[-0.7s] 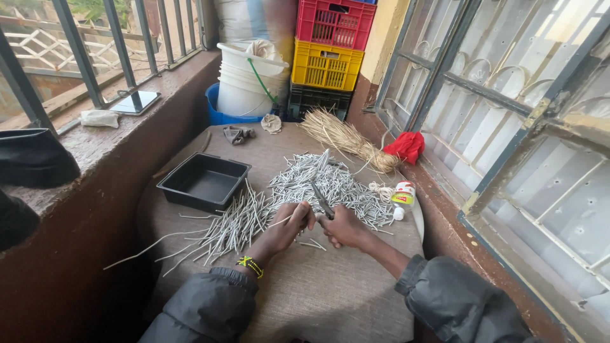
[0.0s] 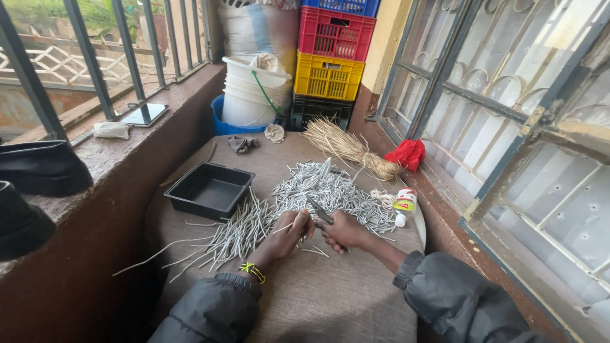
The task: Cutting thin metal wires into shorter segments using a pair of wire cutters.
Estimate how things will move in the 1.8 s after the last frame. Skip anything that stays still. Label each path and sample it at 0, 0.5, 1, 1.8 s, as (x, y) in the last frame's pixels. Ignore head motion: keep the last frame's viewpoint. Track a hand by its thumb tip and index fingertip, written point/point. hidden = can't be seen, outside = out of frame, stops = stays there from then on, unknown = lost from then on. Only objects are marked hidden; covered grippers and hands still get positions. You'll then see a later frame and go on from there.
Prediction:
dark metal wire cutters: (323, 214) (323, 214) (326, 215) (358, 219)
thin gray wire piece: (287, 226) (276, 219) (279, 210) hidden
left hand: (307, 206)/(313, 236) (299, 203)/(305, 228) (297, 195)/(301, 228) (244, 206)/(251, 197)
right hand: (315, 224)/(327, 239) (309, 217)/(303, 235) (316, 218)/(306, 227) (349, 219)/(333, 225)

